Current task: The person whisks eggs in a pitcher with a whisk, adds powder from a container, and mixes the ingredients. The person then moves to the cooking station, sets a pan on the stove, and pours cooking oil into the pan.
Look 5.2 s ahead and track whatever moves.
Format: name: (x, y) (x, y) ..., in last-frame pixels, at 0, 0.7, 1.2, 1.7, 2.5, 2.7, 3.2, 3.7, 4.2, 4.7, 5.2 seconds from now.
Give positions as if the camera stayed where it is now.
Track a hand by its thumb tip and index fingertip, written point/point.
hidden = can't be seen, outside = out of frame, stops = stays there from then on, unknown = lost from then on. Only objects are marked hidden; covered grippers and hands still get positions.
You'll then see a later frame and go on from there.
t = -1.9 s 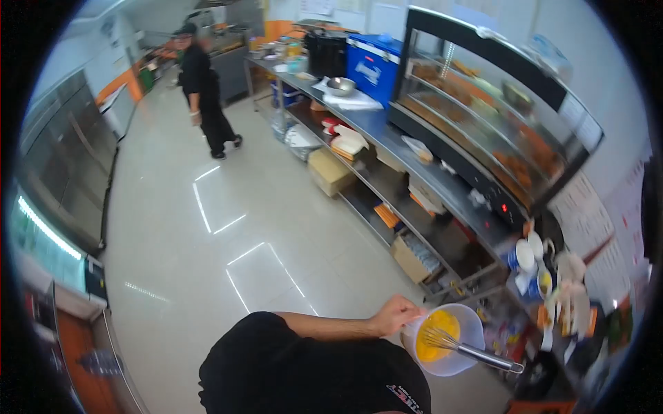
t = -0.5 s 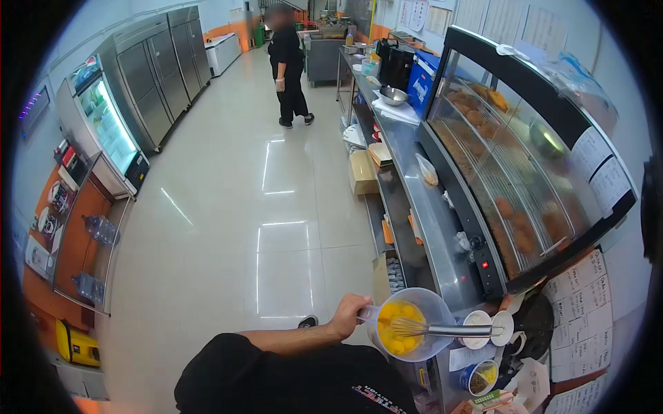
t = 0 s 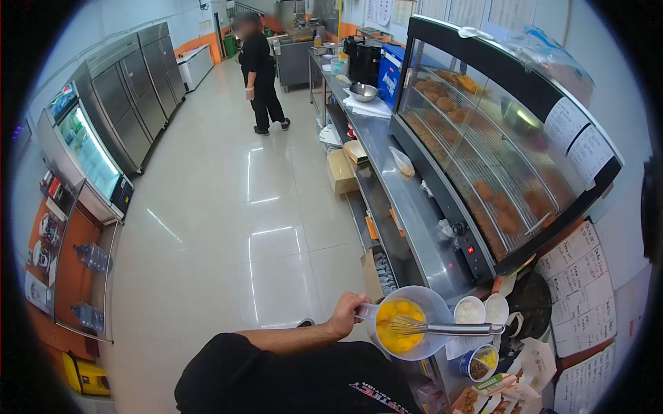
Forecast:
clear plastic pitcher with eggs: (411, 323) (412, 318) (412, 317) (396, 307) (252, 194) (226, 166) (213, 124) (192, 100) (188, 94) (190, 83) (199, 72)
steel whisk: (440, 328) (440, 328) (440, 328) (440, 328) (440, 328) (440, 328) (212, 90) (187, 71) (185, 66) (192, 59) (196, 55)
left hand: (361, 290)/(369, 310) (372, 277)/(386, 297) (357, 283)/(375, 298) (334, 281)/(351, 293) (203, 189)/(219, 195) (185, 166)/(199, 171) (187, 126)/(193, 130) (175, 102)/(177, 105) (172, 96)/(174, 98) (175, 85)/(179, 86) (187, 73)/(190, 75)

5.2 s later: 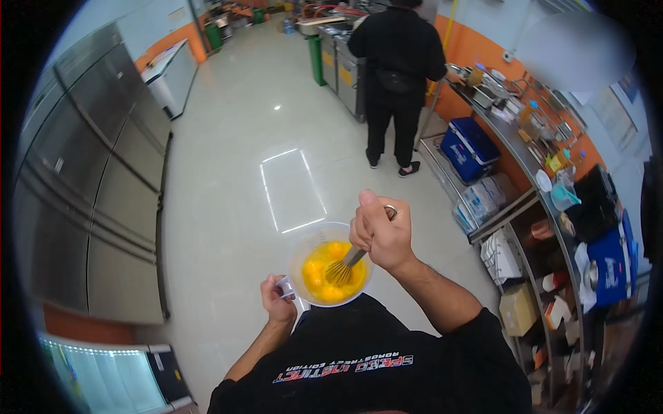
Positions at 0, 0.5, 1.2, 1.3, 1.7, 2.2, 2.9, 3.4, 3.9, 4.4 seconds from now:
clear plastic pitcher with eggs: (330, 265) (366, 210) (484, 178) (494, 175) (514, 153) (538, 142) stops
steel whisk: (354, 255) (392, 218) (506, 190) (511, 189) (528, 165) (545, 152) (547, 151) (544, 145) stops
left hand: (264, 274)/(282, 281) (312, 187)/(321, 202) (450, 150)/(452, 164) (460, 147)/(462, 161) (493, 134)/(492, 145) (525, 125)/(520, 130) (533, 125)/(528, 129) stops
right hand: (372, 190)/(379, 232) (434, 150)/(421, 184) (547, 148)/(538, 162) (549, 148)/(540, 161) (558, 134)/(550, 141) (569, 127)/(563, 130) (567, 131)/(561, 134) (561, 124)/(556, 126) stops

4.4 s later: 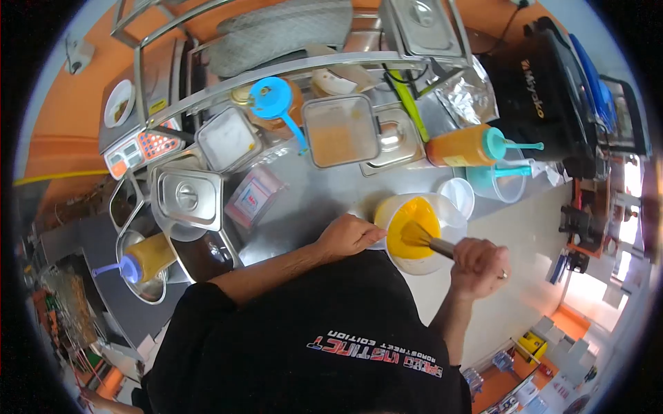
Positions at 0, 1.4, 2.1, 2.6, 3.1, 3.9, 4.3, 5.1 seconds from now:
steel whisk: (440, 246) (444, 231) (444, 224) stops
clear square container of white powder: (229, 142) (229, 142) (238, 141) (232, 141) (232, 156) (319, 215) (313, 208) (304, 211)
clear square container lid: (226, 139) (226, 139) (232, 136) (226, 138) (224, 155) (318, 213) (312, 206) (273, 180)
lime green measuring spoon: (407, 101) (407, 101) (407, 101) (407, 101) (407, 101) (401, 88) (402, 88) (418, 98)
left hand: (380, 233)/(372, 233) (360, 221)/(353, 204) (231, 169)/(232, 103) (224, 173)/(231, 110) (213, 197)/(228, 127) (306, 242)/(326, 192) (306, 234)/(318, 183) (274, 178)/(279, 173)
right hand: (511, 250)/(486, 268) (502, 239)/(499, 232) (490, 261)/(500, 243) (507, 254)/(515, 241) (553, 270)/(563, 262) (411, 114)/(412, 111) (411, 108)/(414, 101) (426, 109)/(425, 97)

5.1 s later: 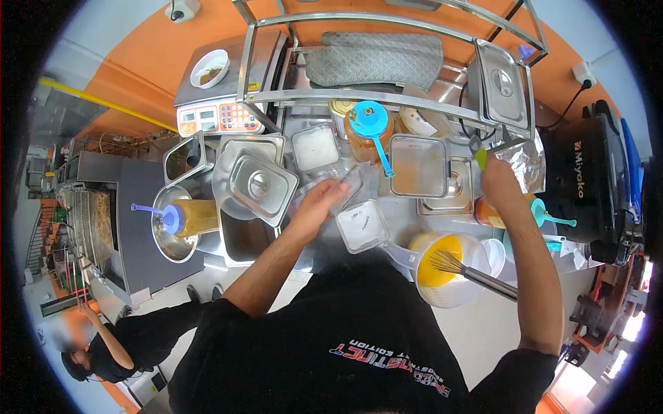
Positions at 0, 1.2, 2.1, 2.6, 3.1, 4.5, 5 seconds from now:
clear square container of white powder: (362, 227) (363, 231) (399, 254) (460, 263) (467, 260) (468, 256) (480, 271)
lime green measuring spoon: (482, 157) (523, 307) (494, 311) (495, 314) (480, 287) (503, 316) (488, 314)
left hand: (347, 189)/(349, 186) (357, 255)/(365, 205) (389, 279)/(397, 263) (447, 283)/(456, 296) (451, 279)/(471, 285) (453, 280)/(474, 245) (459, 294)/(479, 286)
right hand: (488, 169)/(489, 158) (529, 312)/(533, 290) (515, 328)/(509, 304) (487, 316)/(490, 310) (491, 295)/(487, 286) (506, 325)/(504, 316) (490, 319)/(487, 311)

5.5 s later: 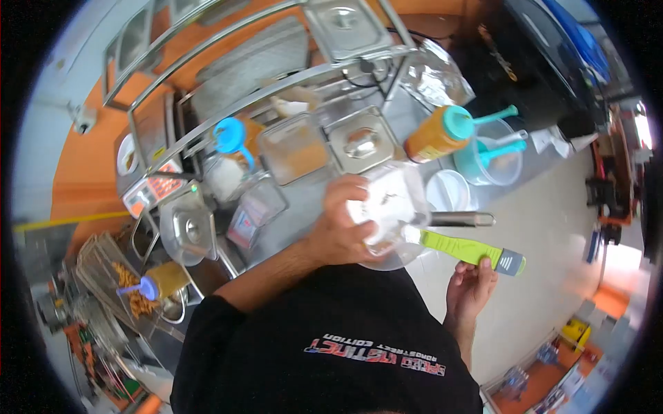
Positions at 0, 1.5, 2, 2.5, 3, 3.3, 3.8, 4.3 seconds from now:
clear square container of white powder: (387, 206) (364, 185) (385, 214) (360, 197) (347, 183) (351, 182) (353, 171) (373, 178)
lime green measuring spoon: (466, 249) (449, 266) (439, 245) (463, 239) (453, 250) (443, 253) (458, 247) (493, 263)
left hand: (389, 245)/(377, 224) (373, 222)/(329, 181) (385, 241)/(373, 242) (368, 229)/(326, 190) (363, 226)/(316, 163) (366, 222)/(313, 156) (358, 206)/(310, 145) (371, 214)/(350, 153)
right hand: (488, 258)/(476, 251) (444, 273)/(447, 262) (444, 249)/(440, 240) (483, 245)/(473, 237) (456, 255)/(453, 249) (446, 254)/(443, 247) (461, 254)/(458, 247) (510, 289)/(503, 269)

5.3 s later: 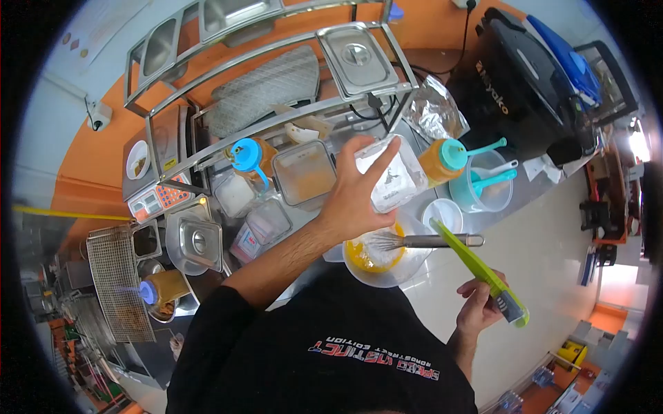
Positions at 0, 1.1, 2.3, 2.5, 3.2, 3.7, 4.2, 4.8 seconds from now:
clear square container of white powder: (392, 173) (404, 141) (410, 142) stops
clear square container lid: (268, 220) (268, 220) (268, 220) (268, 220) (273, 215) (419, 136) (409, 139) (412, 139)
lime green measuring spoon: (479, 269) (479, 271) (459, 271) (454, 269) (451, 269) (465, 274) stops
left hand: (392, 207)/(395, 138) (401, 163)/(409, 121) (311, 229)/(299, 213) (278, 260)/(268, 234) (284, 271)/(295, 230) (429, 155)/(414, 108) (417, 150)/(393, 118) (408, 143)/(387, 129)
right hand: (482, 283)/(481, 271) (483, 280)/(481, 272) (465, 280)/(464, 270) (460, 278)/(459, 268) (452, 275)/(453, 267) (463, 278)/(460, 272) (462, 277)/(462, 270) (459, 275)/(462, 266)

